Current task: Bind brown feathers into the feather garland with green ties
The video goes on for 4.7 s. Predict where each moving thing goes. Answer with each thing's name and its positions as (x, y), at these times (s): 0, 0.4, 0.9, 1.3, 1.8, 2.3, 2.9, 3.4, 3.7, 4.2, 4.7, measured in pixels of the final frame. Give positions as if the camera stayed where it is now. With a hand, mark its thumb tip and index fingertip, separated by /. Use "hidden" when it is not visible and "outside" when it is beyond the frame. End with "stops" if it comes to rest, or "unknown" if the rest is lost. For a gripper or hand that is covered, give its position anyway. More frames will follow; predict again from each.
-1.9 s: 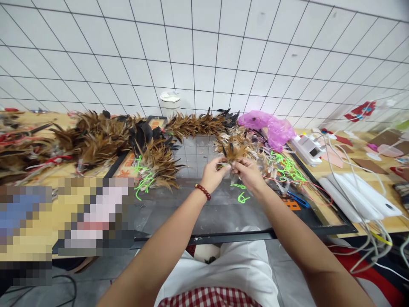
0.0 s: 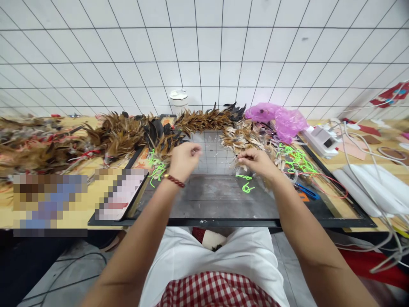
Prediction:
left hand: (199, 153)/(201, 150) (230, 155)/(231, 151) (229, 156)/(229, 151) (226, 158)/(227, 162) (225, 154)/(224, 156) (233, 161)/(232, 164) (227, 157)/(227, 159) (228, 157)/(228, 158) (231, 158)/(230, 160) (233, 161)/(231, 163) (237, 162)/(237, 165)
right hand: (241, 161)/(238, 160) (242, 173)/(237, 175) (234, 157)/(237, 155) (238, 153)/(240, 151) (235, 163)/(234, 165) (236, 159)/(235, 160) (240, 163)/(235, 164) (238, 158)/(236, 159) (237, 159)/(234, 161) (240, 155)/(235, 154) (236, 154)/(235, 158)

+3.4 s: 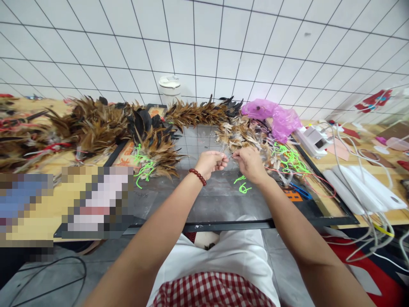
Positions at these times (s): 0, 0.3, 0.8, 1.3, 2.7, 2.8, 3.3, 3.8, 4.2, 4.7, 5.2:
left hand: (225, 156)/(226, 157) (229, 157)/(227, 159) (230, 160)/(229, 162) (236, 162)/(235, 165) (230, 154)/(228, 156) (232, 157)/(230, 159) (226, 153)/(226, 155) (227, 152)/(225, 154) (229, 155)/(227, 157) (228, 155)/(226, 157) (229, 159)/(227, 161)
right hand: (236, 157)/(233, 158) (235, 158)/(231, 160) (238, 154)/(233, 152) (235, 153)/(233, 157) (240, 148)/(241, 151) (241, 146)/(242, 149) (232, 158)/(234, 159) (233, 154)/(233, 155) (231, 156)/(232, 155) (233, 163)/(229, 160) (233, 159)/(230, 159)

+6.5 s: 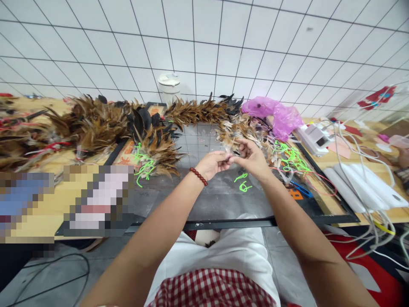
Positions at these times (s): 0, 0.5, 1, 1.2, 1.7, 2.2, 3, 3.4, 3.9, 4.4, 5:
small bunch of tan and dark feathers: (229, 151) (219, 144) (218, 144) (217, 141) (216, 141) (217, 141) (208, 137) (207, 139) (211, 138) (208, 139) (207, 140)
thin red string: hidden hidden hidden hidden hidden hidden (238, 150) (243, 152) (245, 159) (249, 160) hidden
left hand: (233, 155)/(233, 158) (224, 146)/(223, 150) (220, 144)/(220, 147) (219, 144)/(219, 147) (219, 144)/(219, 147) (219, 144)/(220, 147) (212, 140)/(212, 144) (211, 141)/(212, 144) (214, 142)/(215, 146) (211, 144)/(212, 147) (211, 144)/(212, 148)
right hand: (230, 158)/(234, 143) (243, 151)/(239, 146) (241, 155)/(240, 154) (251, 155)/(250, 158) (263, 174)/(265, 177) (264, 166)/(259, 154) (249, 148)/(248, 138) (267, 149)/(265, 149) (266, 162)/(265, 159) (269, 162)/(267, 159) (260, 160)/(265, 164)

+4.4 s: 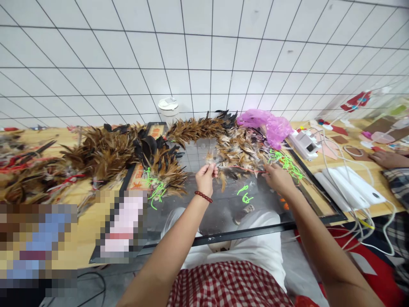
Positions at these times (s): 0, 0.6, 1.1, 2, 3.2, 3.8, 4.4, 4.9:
small bunch of tan and dark feathers: (212, 159) (211, 160) (211, 160) (214, 160) (217, 164) (219, 166) (215, 164) (205, 159)
left hand: (215, 164)/(215, 166) (215, 165)/(215, 167) (216, 165)/(216, 166) (219, 165)/(220, 167) (223, 171)/(222, 175) (224, 175)/(226, 177) (218, 169)/(220, 172) (209, 163)/(209, 165)
right hand: (267, 173)/(265, 170) (258, 172)/(264, 175) (262, 174)/(264, 177) (241, 167)/(243, 170) (222, 171)/(219, 169) (222, 171)/(222, 172) (231, 162)/(230, 162) (226, 178)/(220, 181)

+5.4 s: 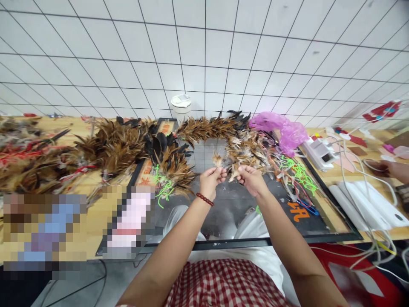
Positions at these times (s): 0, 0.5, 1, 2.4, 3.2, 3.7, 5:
left hand: (223, 167)/(223, 169) (229, 172)/(228, 175) (230, 175)/(231, 175) (227, 171)/(227, 173) (226, 169)/(226, 172) (227, 170)/(226, 173) (222, 168)/(222, 171)
right hand: (238, 168)/(238, 171) (240, 166)/(240, 168) (235, 171)/(236, 174) (235, 174)/(231, 176) (246, 168)/(245, 163) (237, 174)/(231, 173) (241, 167)/(241, 168)

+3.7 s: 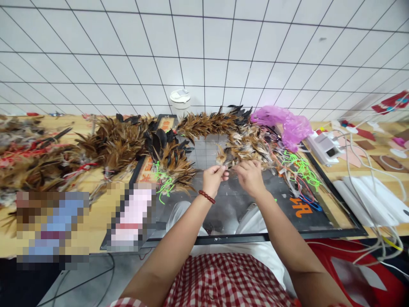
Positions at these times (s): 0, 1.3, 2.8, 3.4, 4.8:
small bunch of tan and dark feathers: (224, 158) (218, 155) (228, 160) (230, 159) (213, 153)
left hand: (228, 166)/(227, 169) (223, 164)/(223, 167) (233, 172)/(233, 174) (236, 172)/(236, 177) (219, 162)/(220, 165)
right hand: (238, 170)/(232, 169) (242, 163)/(242, 164) (234, 169)/(238, 166) (234, 169)/(235, 170) (238, 167)/(235, 167)

